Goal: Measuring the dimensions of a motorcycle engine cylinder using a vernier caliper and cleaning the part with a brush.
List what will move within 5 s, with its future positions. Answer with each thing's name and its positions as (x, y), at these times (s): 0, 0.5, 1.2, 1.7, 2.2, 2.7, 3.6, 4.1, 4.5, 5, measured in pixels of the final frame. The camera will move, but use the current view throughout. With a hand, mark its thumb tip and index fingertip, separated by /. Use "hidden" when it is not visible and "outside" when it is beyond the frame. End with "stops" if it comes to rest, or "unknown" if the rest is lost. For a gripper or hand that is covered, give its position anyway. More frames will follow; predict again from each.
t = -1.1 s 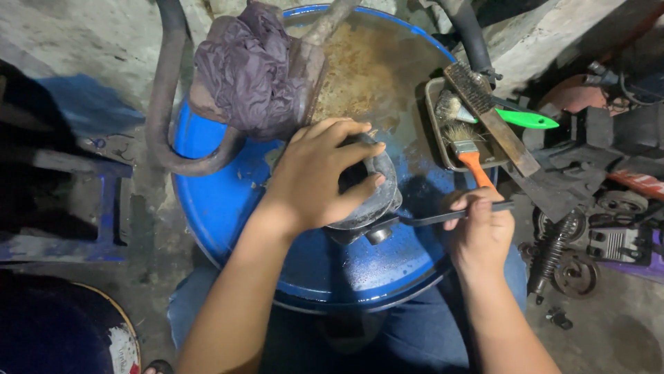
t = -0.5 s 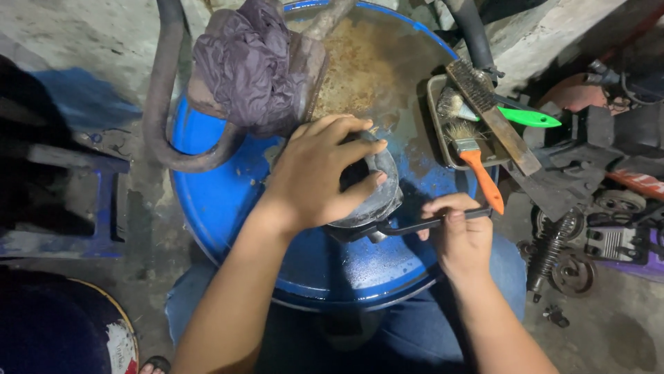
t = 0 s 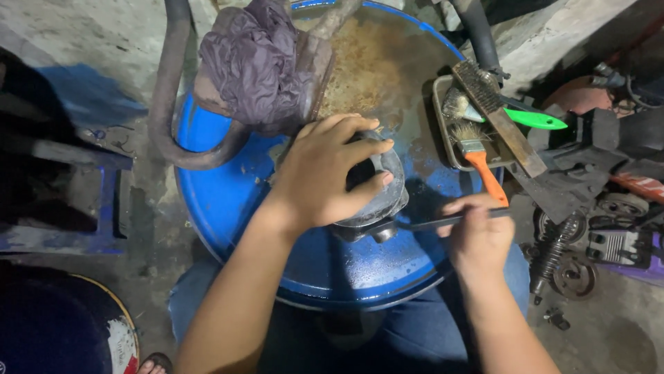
black long-handled cleaning brush: (434, 223) (448, 217) (419, 228) (437, 221) (432, 224) (417, 230) (426, 225) (441, 221) (437, 220) (443, 220)
right hand: (480, 205)/(455, 208) (499, 195)/(466, 201) (452, 207)/(435, 220) (480, 199)/(456, 208) (474, 204)/(450, 212) (445, 215)/(428, 221) (461, 209)/(448, 214) (483, 200)/(460, 208) (477, 200)/(453, 207) (486, 198)/(463, 208)

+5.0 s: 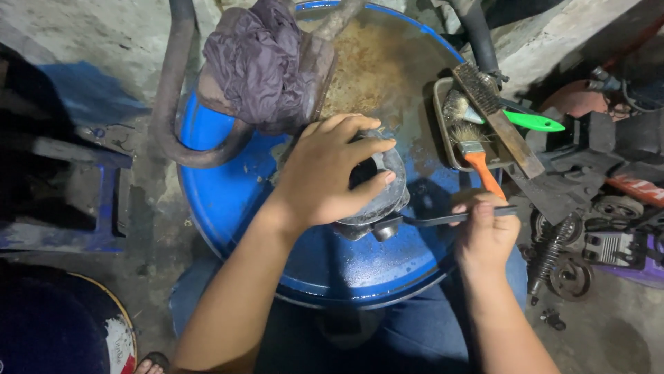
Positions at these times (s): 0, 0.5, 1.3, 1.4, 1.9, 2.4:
black long-handled cleaning brush: (443, 219) (425, 226) (430, 234) (415, 240) (420, 233) (438, 225)
right hand: (485, 197)/(463, 208) (458, 208)/(440, 219) (464, 225)/(443, 223) (437, 236)/(423, 231) (448, 228)/(429, 221) (481, 211)/(455, 213)

